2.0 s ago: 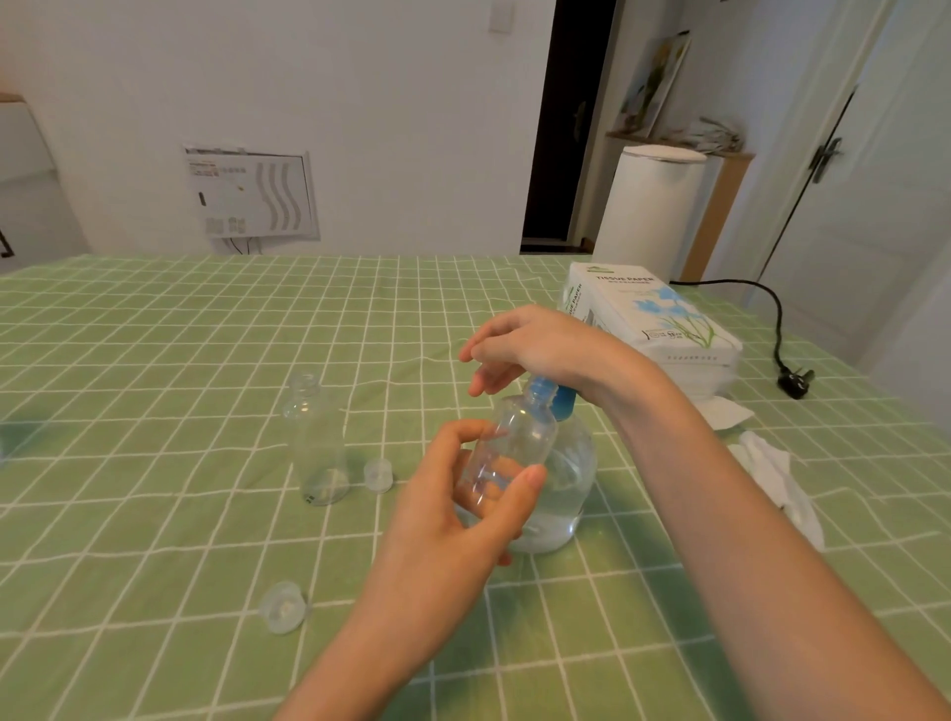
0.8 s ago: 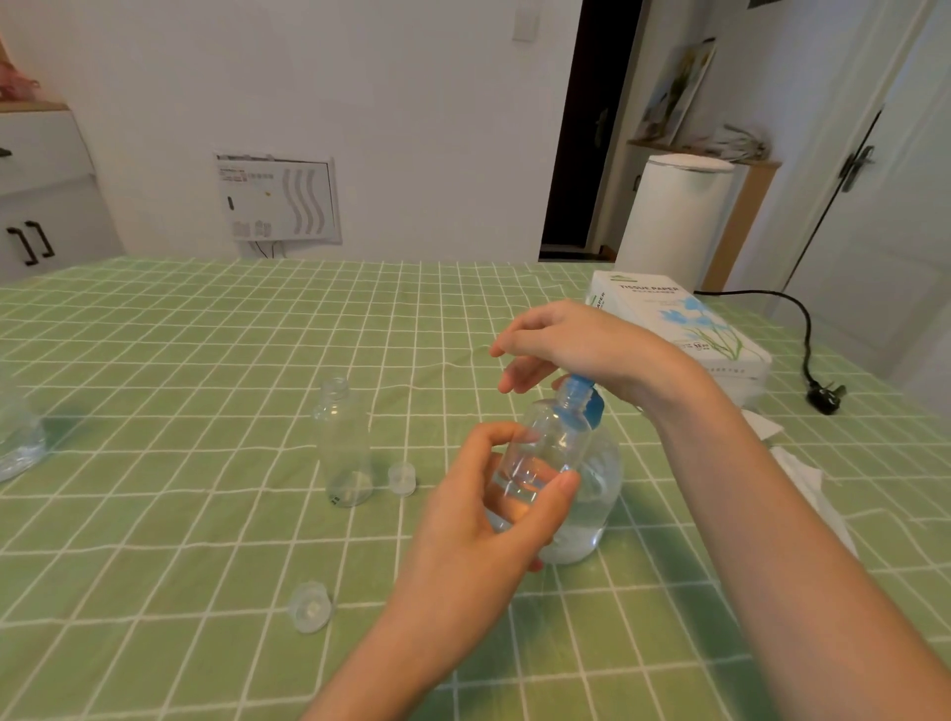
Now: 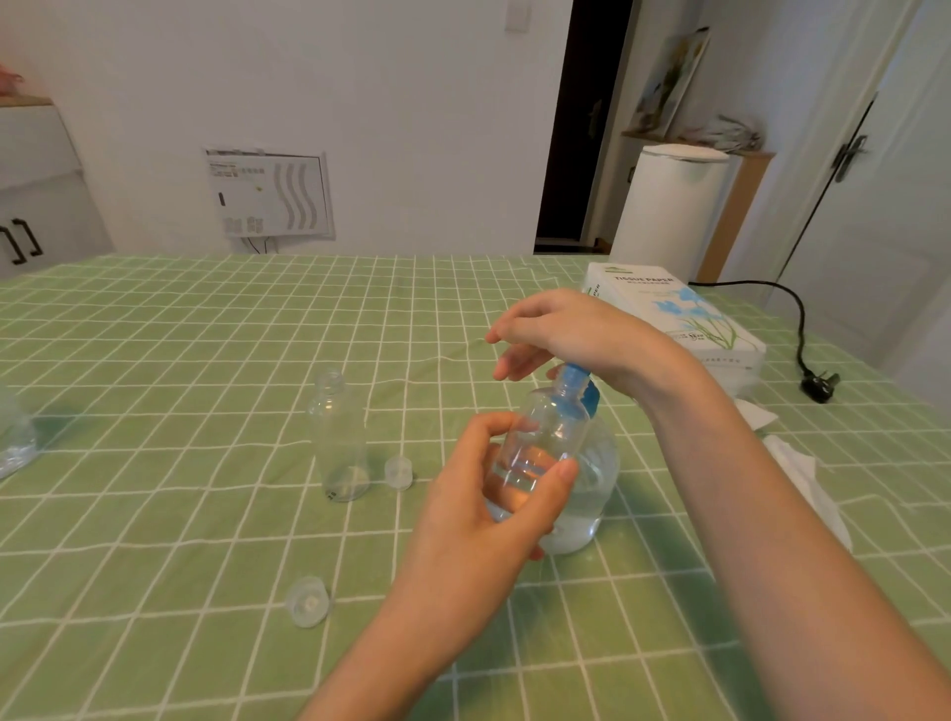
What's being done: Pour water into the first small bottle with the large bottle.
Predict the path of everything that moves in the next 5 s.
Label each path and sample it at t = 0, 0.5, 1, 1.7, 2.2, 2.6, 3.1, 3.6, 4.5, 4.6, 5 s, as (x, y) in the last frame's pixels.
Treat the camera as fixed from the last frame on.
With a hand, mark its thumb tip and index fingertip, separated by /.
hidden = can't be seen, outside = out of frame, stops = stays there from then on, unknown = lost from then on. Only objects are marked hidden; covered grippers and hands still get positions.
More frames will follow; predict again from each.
left hand: (584, 474)/(558, 426) (580, 478)/(556, 436) (582, 474)/(558, 429) (583, 474)/(559, 431) (579, 479)/(556, 437) (580, 469)/(556, 426) (573, 468)/(552, 425) (592, 450)/(560, 426) (570, 473)/(554, 429) stops
right hand: (493, 331)/(482, 346) (496, 342)/(481, 359) (494, 336)/(480, 351) (492, 337)/(488, 353) (493, 348)/(483, 364) (497, 329)/(494, 342) (496, 297)/(492, 336) (491, 297)/(500, 354) (488, 311)/(504, 345) (492, 316)/(503, 350) (494, 330)/(510, 351)

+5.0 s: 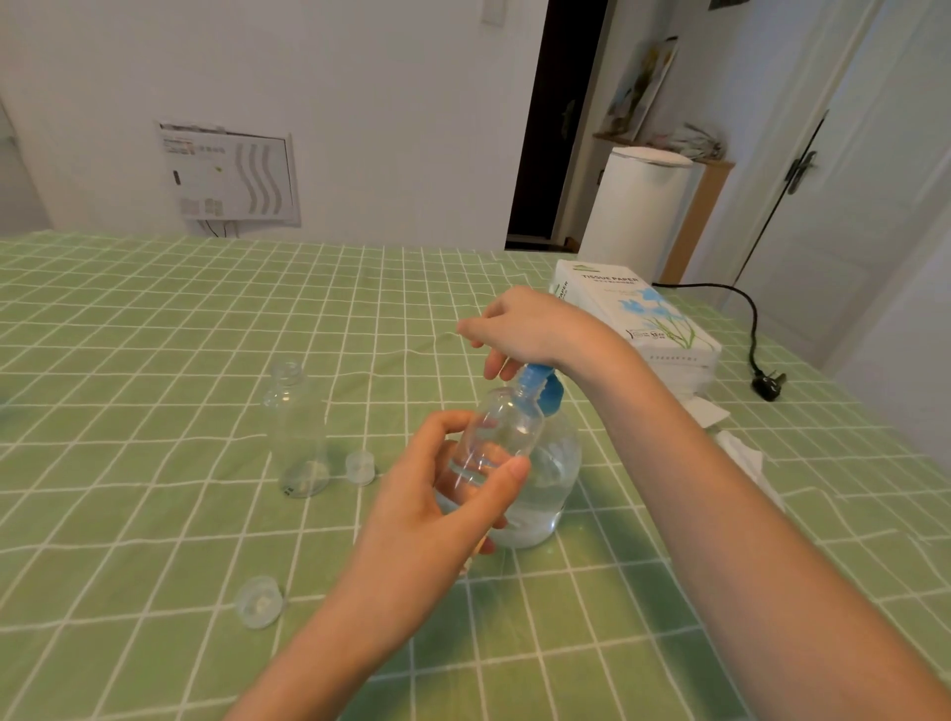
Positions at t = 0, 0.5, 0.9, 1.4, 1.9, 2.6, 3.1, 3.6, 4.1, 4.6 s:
right hand: (461, 324)/(477, 346) (465, 336)/(480, 348) (468, 313)/(467, 324) (467, 342)/(469, 352) (466, 329)/(464, 331) (464, 329)/(465, 334) (465, 332)/(464, 335) (461, 335)/(465, 339) (463, 319)/(464, 322) (462, 329)/(463, 330)

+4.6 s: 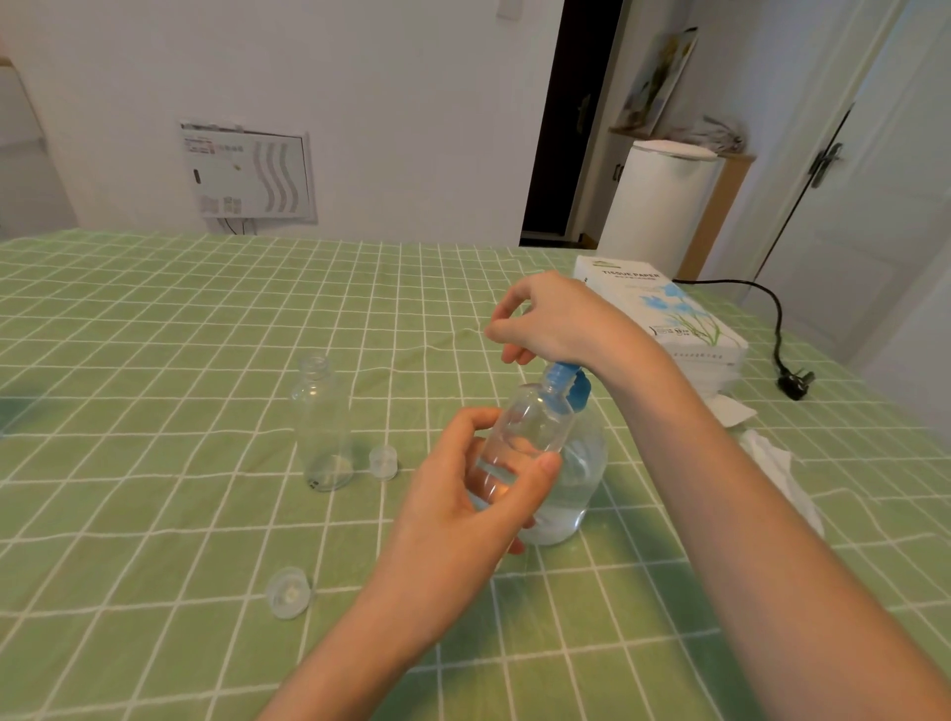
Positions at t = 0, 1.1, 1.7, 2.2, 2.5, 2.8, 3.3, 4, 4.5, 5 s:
right hand: (486, 324)/(487, 325) (486, 320)/(483, 319) (487, 312)/(484, 311) (488, 330)/(486, 330) (495, 304)/(490, 311) (491, 326)/(487, 332) (493, 309)/(487, 314) (494, 308)/(489, 314) (491, 318)/(486, 322) (492, 320)/(485, 326)

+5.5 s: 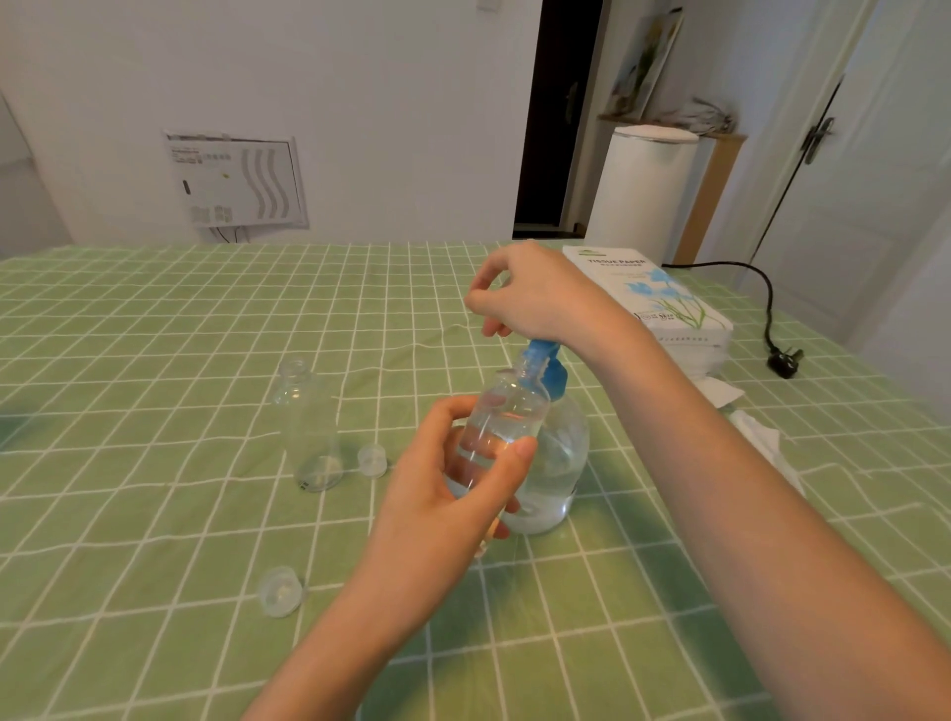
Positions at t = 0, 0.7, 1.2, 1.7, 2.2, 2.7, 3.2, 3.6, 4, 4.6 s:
right hand: (468, 295)/(465, 300) (469, 298)/(465, 302) (466, 313)/(464, 324) (469, 273)/(472, 311) (471, 323)/(465, 352) (472, 318)/(471, 336) (472, 328)/(469, 344) (468, 320)/(466, 333) stops

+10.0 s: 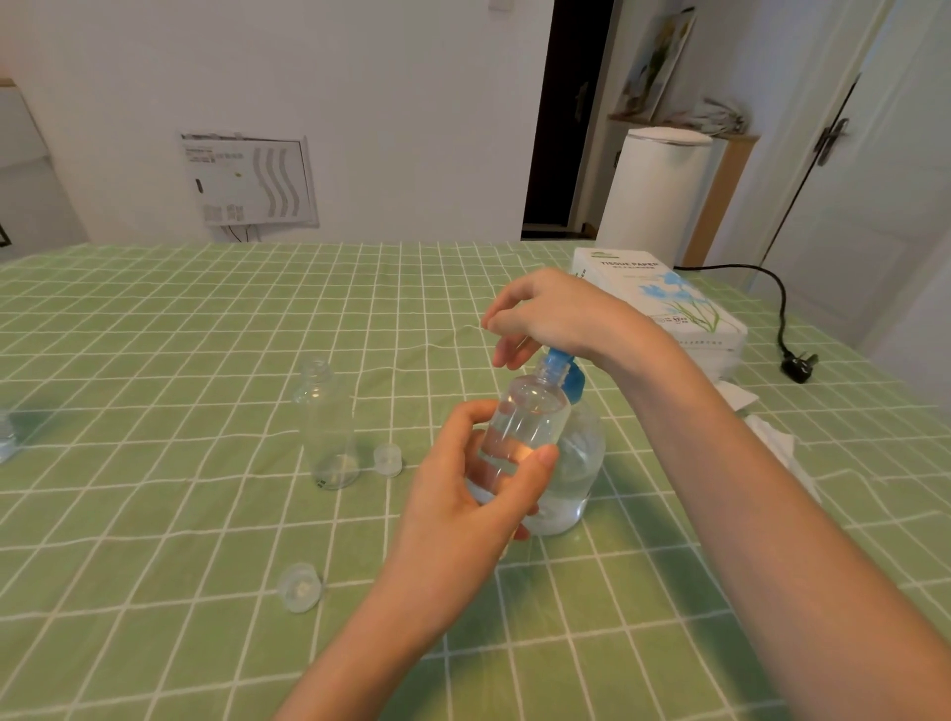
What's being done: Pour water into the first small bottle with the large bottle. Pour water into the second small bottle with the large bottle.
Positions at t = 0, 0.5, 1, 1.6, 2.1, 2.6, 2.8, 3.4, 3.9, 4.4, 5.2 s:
small clear plastic bottle: (519, 433) (520, 435) (517, 432) (512, 455) (324, 489) (164, 465) stops
small clear plastic bottle: (327, 424) (327, 424) (327, 424) (327, 424) (327, 424) (327, 424) (327, 424) (327, 424) (327, 424) (334, 410) (512, 434)
left hand: (561, 457)/(540, 416) (564, 457)/(537, 411) (561, 452)/(528, 399) (553, 471)/(523, 415) (367, 501)/(328, 415) (196, 463)/(156, 422) (201, 467)/(159, 425) (193, 511)/(116, 482) (357, 437)/(258, 403) (364, 406)/(322, 379) (563, 453)/(542, 430)
right hand: (493, 324)/(480, 328) (489, 318)/(482, 330) (484, 315)/(477, 327) (521, 304)/(505, 366) (541, 313)/(505, 394) (546, 312)/(512, 397) (547, 313)/(513, 398) (549, 307)/(510, 395) (553, 307)/(510, 393) (549, 310)/(508, 393) (544, 311)/(531, 397)

